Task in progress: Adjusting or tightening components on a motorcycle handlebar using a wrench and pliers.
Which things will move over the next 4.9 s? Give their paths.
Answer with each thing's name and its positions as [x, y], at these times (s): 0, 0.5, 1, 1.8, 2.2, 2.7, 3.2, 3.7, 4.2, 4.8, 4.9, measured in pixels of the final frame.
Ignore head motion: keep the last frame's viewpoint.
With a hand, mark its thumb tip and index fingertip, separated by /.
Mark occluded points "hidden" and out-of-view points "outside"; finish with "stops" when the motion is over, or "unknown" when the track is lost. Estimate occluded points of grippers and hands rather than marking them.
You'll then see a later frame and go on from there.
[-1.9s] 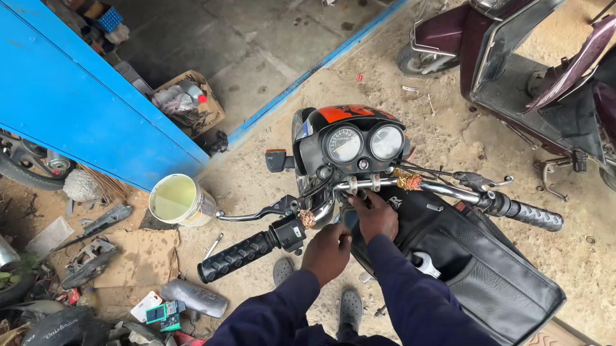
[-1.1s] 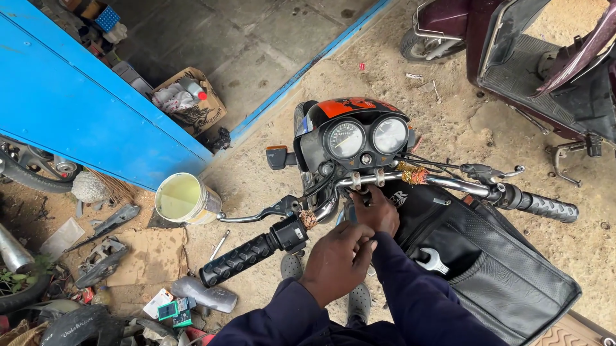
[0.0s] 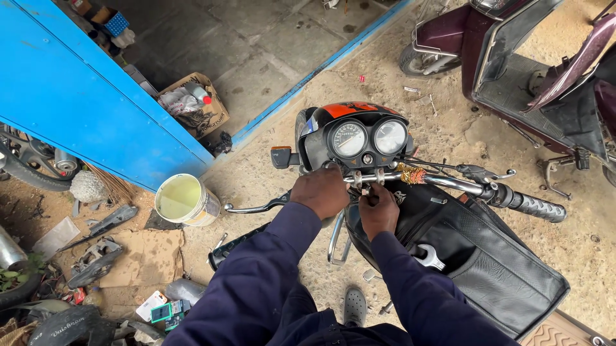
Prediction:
right hand: [362, 196]/[373, 184] [361, 189]/[368, 188] [359, 188]/[370, 189] [362, 189]/[369, 187] [356, 188]/[371, 195] [359, 184]/[363, 189] [361, 184]/[366, 194] [359, 190]/[367, 191] [361, 192]/[372, 187] [361, 188]/[369, 188] [360, 187]/[368, 189]

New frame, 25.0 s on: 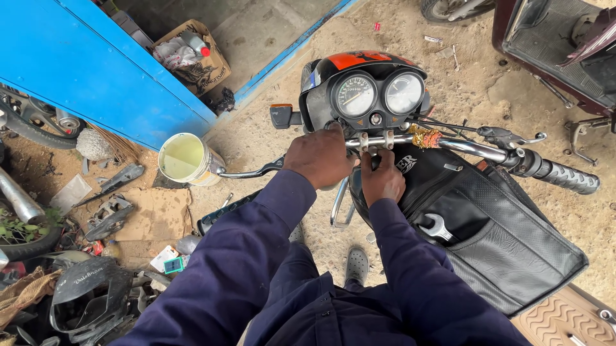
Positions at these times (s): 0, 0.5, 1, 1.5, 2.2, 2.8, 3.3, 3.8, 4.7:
chrome motorcycle handlebar with gauges: [376, 140] [377, 142] [377, 141] [378, 142] [378, 142] [373, 136] [368, 132] [366, 128] [373, 138]
left hand: [352, 158]/[331, 140] [352, 159]/[331, 141] [352, 160]/[331, 140] [351, 159]/[331, 141] [351, 161]/[332, 142] [350, 165]/[329, 140] [351, 165]/[327, 135] [354, 172]/[326, 132] [345, 156]/[304, 113]
right hand: [366, 155]/[378, 155] [365, 160]/[379, 151] [368, 159]/[378, 148] [366, 158]/[376, 154] [366, 157]/[377, 159] [362, 154]/[373, 160] [362, 157]/[374, 147] [364, 155]/[380, 147] [446, 243]/[454, 232]

